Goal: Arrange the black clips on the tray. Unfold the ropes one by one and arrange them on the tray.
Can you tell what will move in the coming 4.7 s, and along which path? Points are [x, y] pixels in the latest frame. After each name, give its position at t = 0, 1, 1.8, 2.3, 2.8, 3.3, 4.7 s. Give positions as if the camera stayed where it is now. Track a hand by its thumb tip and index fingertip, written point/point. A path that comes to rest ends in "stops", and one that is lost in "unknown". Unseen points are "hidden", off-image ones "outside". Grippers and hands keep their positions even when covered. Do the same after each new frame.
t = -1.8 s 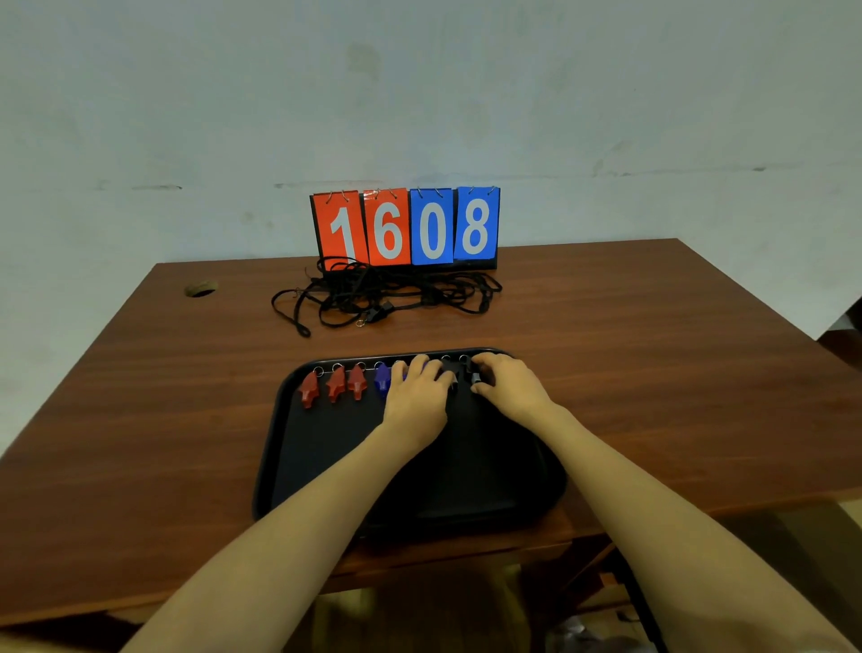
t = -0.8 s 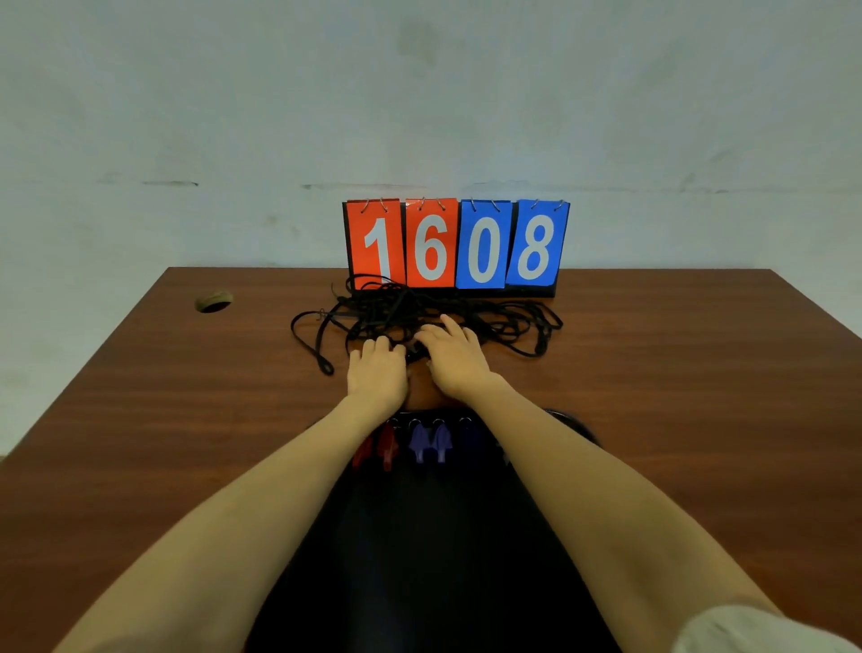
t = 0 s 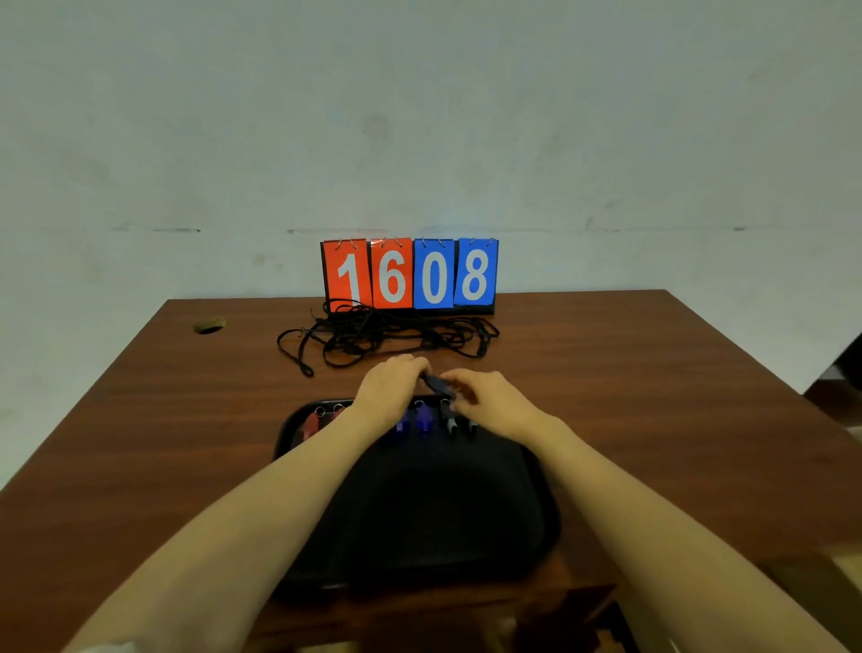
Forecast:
black whistle-shaped clip: [438, 385] [513, 424] [491, 413] hidden hidden hidden [489, 414]
black lanyard rope: hidden hidden hidden hidden hidden [362, 347] [440, 251]
left hand: [418, 378]/[427, 371] [461, 433]/[474, 401] [441, 427]/[457, 395] [348, 367]/[353, 348] [346, 366]/[355, 348] [350, 354]/[356, 343] [411, 295]/[411, 300]
right hand: [452, 401]/[438, 377] [492, 425]/[505, 418] [481, 416]/[489, 393] [400, 352]/[394, 336] [381, 351]/[363, 336] [378, 347]/[363, 337] [486, 211]/[472, 207]

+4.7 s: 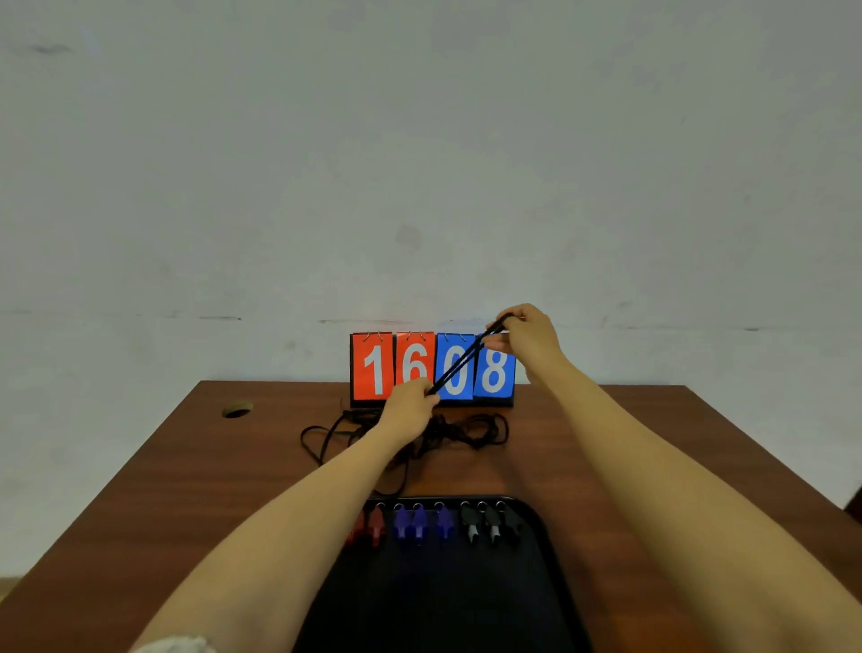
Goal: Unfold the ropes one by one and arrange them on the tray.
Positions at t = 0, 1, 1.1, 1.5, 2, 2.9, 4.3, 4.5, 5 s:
black lanyard rope: [466, 355] [452, 362] [452, 371] [465, 361] [453, 403] [448, 425] [437, 604] [436, 643] [436, 651]
tangled bundle of black ropes: [424, 434] [401, 466] stops
left hand: [436, 395]/[436, 400] [405, 384]/[403, 386] [410, 395]/[406, 396] [459, 379]/[456, 379] [418, 375]/[435, 390] [354, 425]/[354, 423] [276, 601]/[276, 609] [259, 620]/[265, 632] [272, 618]/[280, 601]
right hand: [510, 322]/[497, 319] [497, 352]/[485, 364] [494, 363]/[490, 380] [480, 353]/[463, 364] [492, 381]/[474, 375] [529, 438]/[503, 439] [584, 588]/[601, 625] [589, 606]/[603, 645] [565, 610]/[570, 584]

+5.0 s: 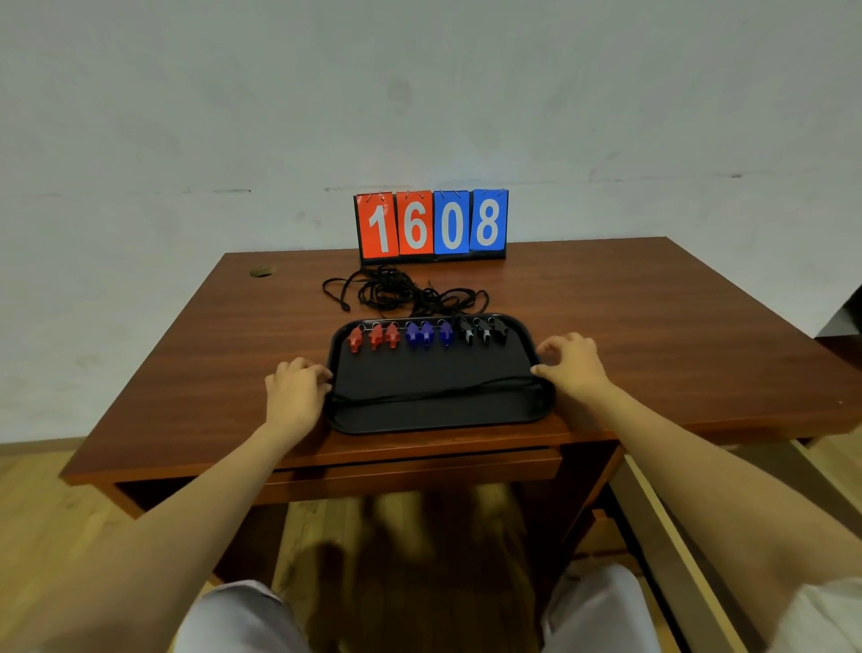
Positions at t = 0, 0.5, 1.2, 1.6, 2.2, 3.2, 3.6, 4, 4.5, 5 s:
black lanyard rope: [442, 394] [436, 395] [471, 402] [454, 386] [419, 372] [424, 387] [416, 386] stops
black lanyard rope: hidden hidden hidden hidden hidden hidden hidden hidden [434, 265] [443, 200]
tangled bundle of black ropes: [404, 292] [404, 292] [404, 292] [404, 292] [404, 292] [404, 292] [404, 292] [404, 292] [420, 281] [414, 292]
left hand: [322, 378]/[326, 372] [334, 390]/[339, 382] [442, 371]/[425, 360] [439, 362]/[445, 356] [331, 363]/[330, 365] [359, 382]/[357, 383] [416, 354]/[409, 337] [422, 287]/[411, 286] [414, 259]/[413, 264] [390, 238]/[391, 243]
right hand: [535, 366]/[541, 353] [514, 386]/[508, 380] [431, 349]/[431, 360] [445, 349]/[446, 349] [512, 365]/[517, 369] [535, 368]/[525, 366] [476, 337]/[473, 330] [452, 287]/[446, 278] [452, 263]/[447, 266] [482, 174]/[474, 180]

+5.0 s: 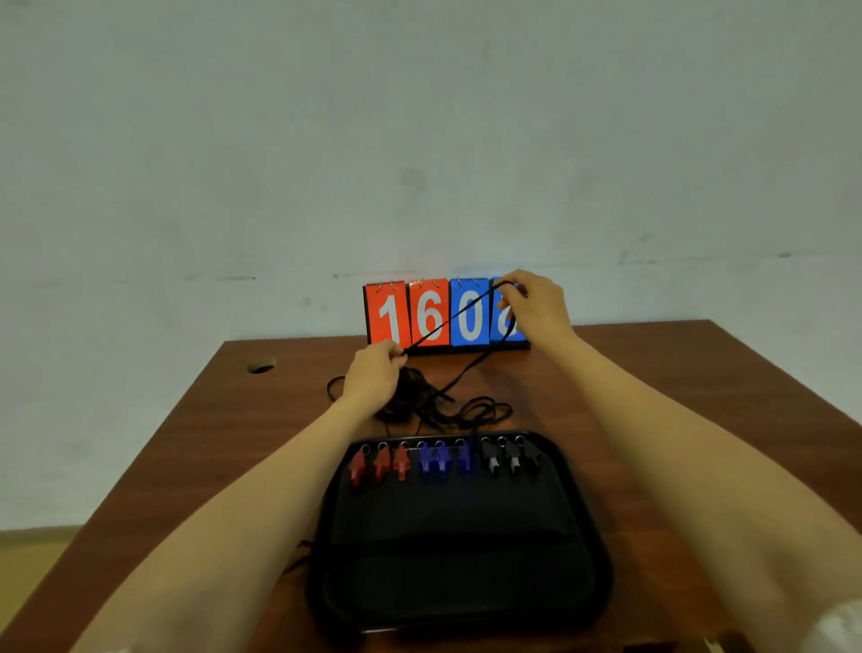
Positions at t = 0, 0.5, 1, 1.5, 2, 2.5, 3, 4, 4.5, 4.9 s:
black lanyard rope: [462, 311] [489, 303] [439, 291] [448, 319] [490, 340] [511, 346] [463, 429] [438, 501] [443, 538] [442, 533]
left hand: [401, 352]/[402, 356] [412, 302]/[425, 310] [418, 272]/[434, 259] [400, 330]/[415, 321] [416, 371]/[421, 343] [442, 433]/[448, 430] [475, 346]/[496, 365] [316, 493]/[318, 500] [330, 511]/[333, 520] [327, 521]/[330, 516]
right hand: [508, 285]/[498, 288] [495, 286]/[482, 282] [441, 306]/[435, 315] [456, 313]/[459, 324] [515, 306]/[480, 308] [546, 302]/[516, 296] [503, 321]/[476, 301] [565, 486]/[564, 496] [579, 509]/[577, 524] [570, 510]/[564, 517]

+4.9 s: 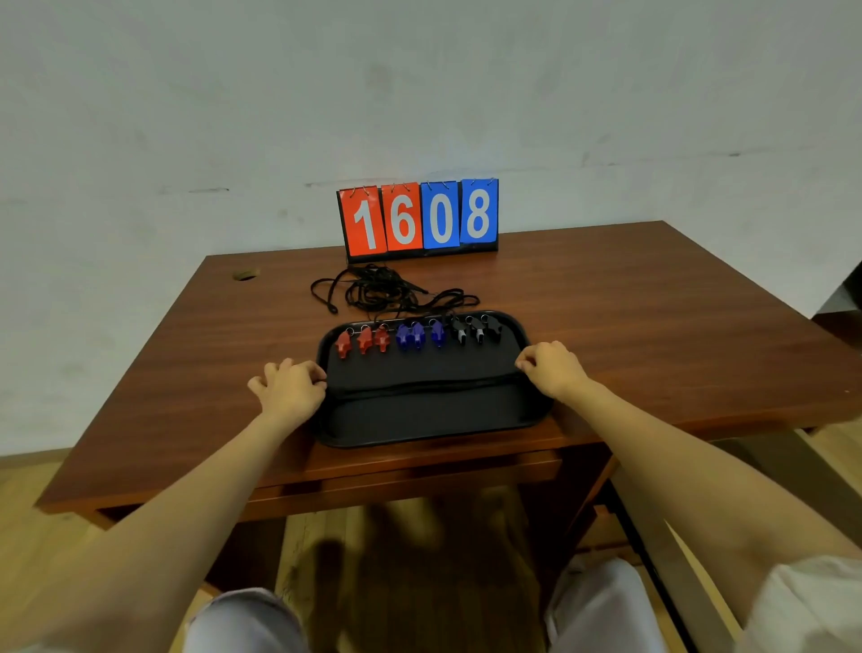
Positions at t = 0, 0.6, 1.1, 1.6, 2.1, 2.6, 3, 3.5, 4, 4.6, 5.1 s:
black lanyard rope: hidden hidden hidden [426, 299] [415, 290] [401, 214] [389, 165] [396, 239] [417, 348] [432, 383] [432, 384]
left hand: [320, 378]/[323, 376] [340, 387]/[348, 388] [364, 390]/[365, 372] [402, 293]/[404, 287] [402, 297]/[402, 282] [373, 237]/[374, 241] [311, 195]/[316, 204] [277, 257]/[286, 250] [303, 352]/[303, 361] [327, 379]/[324, 387] [337, 387]/[333, 381]
right hand: [522, 359]/[518, 368] [528, 367]/[520, 366] [511, 372]/[503, 358] [439, 287]/[439, 281] [425, 286]/[429, 288] [432, 189]/[430, 192] [479, 121]/[471, 123] [523, 203]/[522, 213] [554, 330]/[547, 343] [551, 366]/[556, 375] [539, 367]/[540, 366]

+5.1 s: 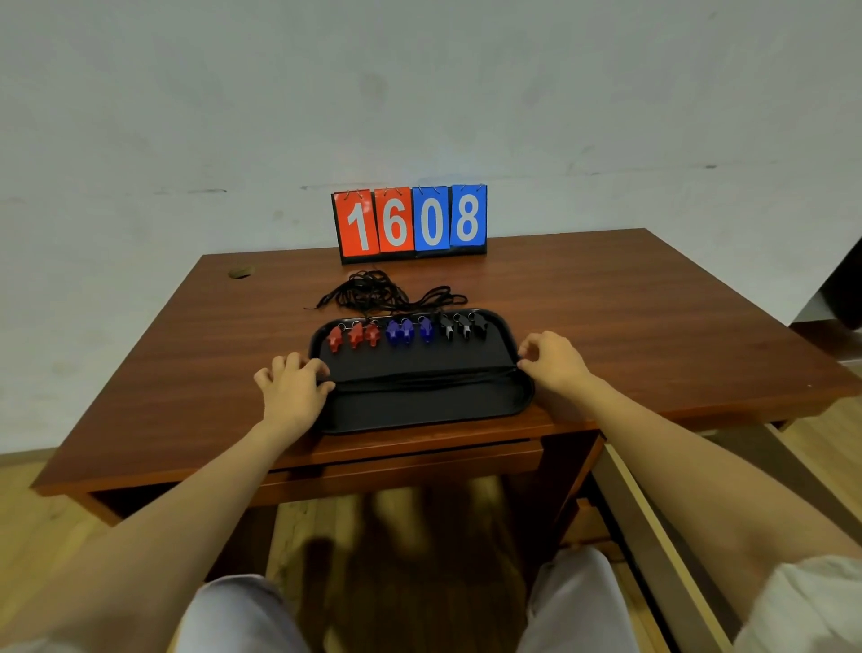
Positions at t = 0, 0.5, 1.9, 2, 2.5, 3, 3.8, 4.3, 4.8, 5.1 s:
black lanyard rope: hidden hidden [386, 305] [387, 308] [387, 256] [392, 182] [403, 216] [412, 323] [421, 380] [419, 389]
left hand: [328, 377]/[324, 372] [355, 387]/[363, 373] [373, 301]/[374, 298] [376, 304]/[377, 300] [362, 260]/[366, 260] [354, 212]/[355, 217] [292, 225]/[291, 233] [302, 334]/[297, 341] [301, 370]/[300, 378] [300, 380]/[302, 385]
right hand: [522, 360]/[523, 359] [499, 376]/[485, 362] [405, 286]/[403, 290] [401, 295]/[396, 295] [395, 236]/[395, 233] [437, 147]/[439, 148] [521, 194]/[518, 201] [530, 301]/[533, 310] [537, 357]/[540, 366] [532, 371]/[536, 377]

